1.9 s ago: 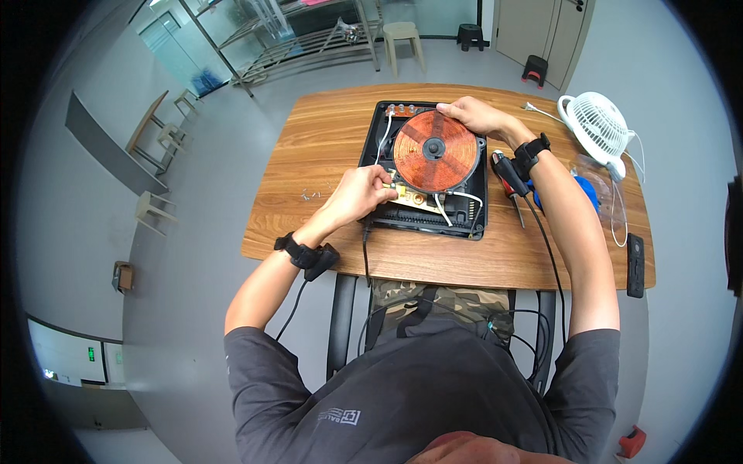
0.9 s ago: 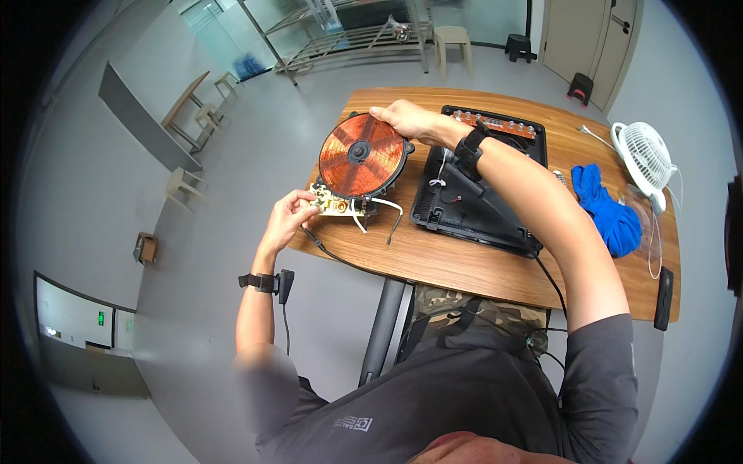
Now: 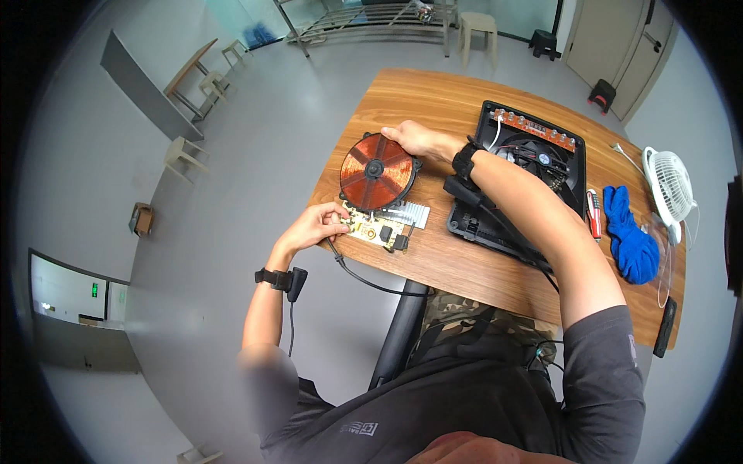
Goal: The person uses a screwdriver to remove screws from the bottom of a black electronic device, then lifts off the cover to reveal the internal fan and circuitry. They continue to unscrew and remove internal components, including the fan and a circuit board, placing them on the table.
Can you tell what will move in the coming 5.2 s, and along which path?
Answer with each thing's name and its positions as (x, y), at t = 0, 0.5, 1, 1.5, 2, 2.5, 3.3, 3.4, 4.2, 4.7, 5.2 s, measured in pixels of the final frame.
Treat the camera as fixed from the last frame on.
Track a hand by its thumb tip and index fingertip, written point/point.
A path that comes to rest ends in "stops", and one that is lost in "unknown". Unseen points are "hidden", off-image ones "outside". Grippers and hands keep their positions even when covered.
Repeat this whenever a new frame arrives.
round copper induction coil: (376, 172) (375, 179) (377, 181) (381, 184) (381, 186) (392, 188) (426, 177) stops
cream circuit board with heatsink: (378, 229) (381, 235) (382, 235) (381, 235) (380, 236) (383, 235) (422, 251) stops
red and white screwdriver: (594, 215) (594, 215) (594, 215) (594, 215) (594, 215) (594, 215) (594, 215) (594, 215) (597, 217) (634, 127) (602, 128)
left hand: (348, 227)/(347, 221) (347, 235)/(351, 226) (348, 234)/(351, 226) (348, 233)/(350, 227) (344, 236)/(345, 229) (344, 233)/(344, 225) (422, 183)/(417, 179) (443, 176)/(439, 172) (530, 163)/(530, 149) stops
right hand: (379, 131)/(387, 150) (375, 144)/(386, 160) (383, 162)/(393, 163) (387, 163)/(396, 165) (388, 166)/(397, 165) (387, 158)/(396, 152) (584, 178)/(594, 178) (584, 191)/(595, 194) (577, 195)/(589, 203) (613, 104)/(620, 110) (576, 110)/(592, 111)

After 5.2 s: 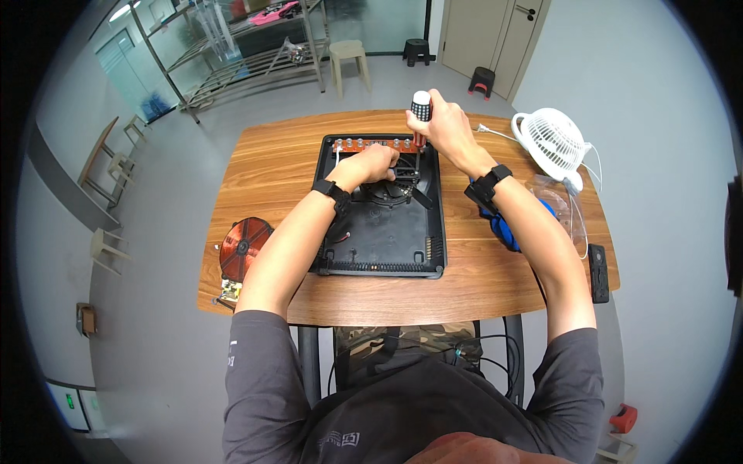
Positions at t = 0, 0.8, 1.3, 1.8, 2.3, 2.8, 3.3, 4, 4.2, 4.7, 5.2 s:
red and white screwdriver: (420, 123) (434, 130) (432, 127) (430, 133) (430, 127) (435, 126) (431, 123) (440, 127) (447, 127) (438, 124) (431, 122)
left hand: (392, 180)/(387, 168) (392, 179)/(387, 167) (428, 100)/(429, 97) (448, 106)/(437, 107) (437, 120)/(431, 108) (445, 120)/(426, 106) (440, 115)/(419, 105) (448, 119)/(436, 108) (455, 118)/(436, 107) (445, 116)/(424, 104) (446, 117)/(417, 104)
right hand: (408, 113)/(429, 107) (421, 122)/(439, 118) (413, 129)/(428, 119) (415, 140)/(424, 137) (412, 140)/(414, 137) (418, 129)/(437, 122) (417, 132)/(435, 124) (428, 136)/(438, 122) (433, 126)/(449, 112) (432, 122)/(438, 107) (427, 127)/(442, 112)

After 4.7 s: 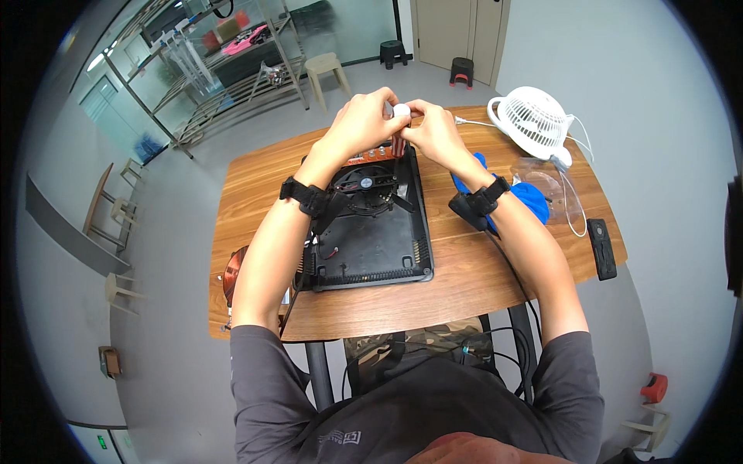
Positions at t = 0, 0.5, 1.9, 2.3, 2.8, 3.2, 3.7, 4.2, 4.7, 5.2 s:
red and white screwdriver: (399, 129) (392, 127) stops
left hand: (409, 118)/(387, 109) (411, 118)/(380, 111) (403, 125)/(382, 120) (399, 123)/(378, 113) (400, 123)/(377, 116) (402, 125)/(378, 121) (402, 123)/(377, 118) (396, 124)/(376, 116) (396, 121)/(375, 112) (398, 123)/(373, 118)
right hand: (398, 126)/(403, 110) (395, 132)/(408, 114) (385, 144)/(394, 128) (384, 137)/(395, 122) (385, 136)/(398, 121) (381, 141)/(393, 121) (381, 137)/(396, 118) (382, 139)/(391, 121) (384, 135)/(395, 121) (383, 142)/(391, 129)

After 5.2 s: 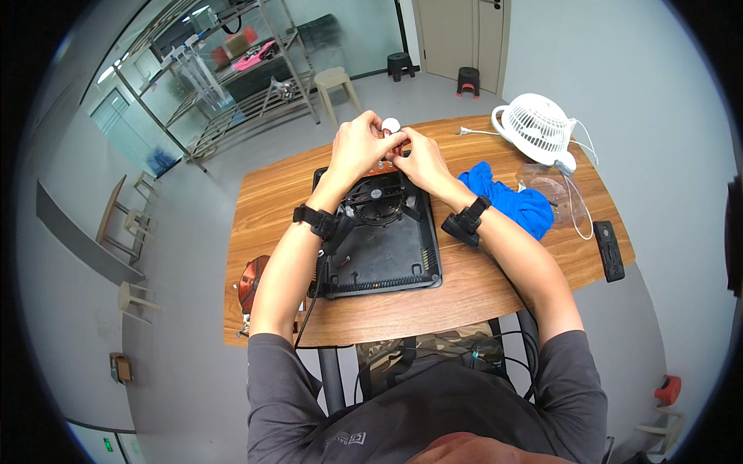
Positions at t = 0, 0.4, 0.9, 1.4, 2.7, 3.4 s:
red and white screwdriver: (392, 138) (394, 141) (399, 137) (406, 141) (358, 155) (358, 148)
left hand: (403, 136)/(378, 132) (379, 122)/(371, 131) (391, 189)/(390, 183) (399, 190)/(398, 185) (285, 228)/(282, 228) (283, 227)/(280, 226)
right hand: (389, 154)/(397, 142) (391, 156)/(400, 138) (394, 150)/(404, 134) (399, 155)/(411, 138) (353, 171)/(363, 151) (352, 164)/(362, 144)

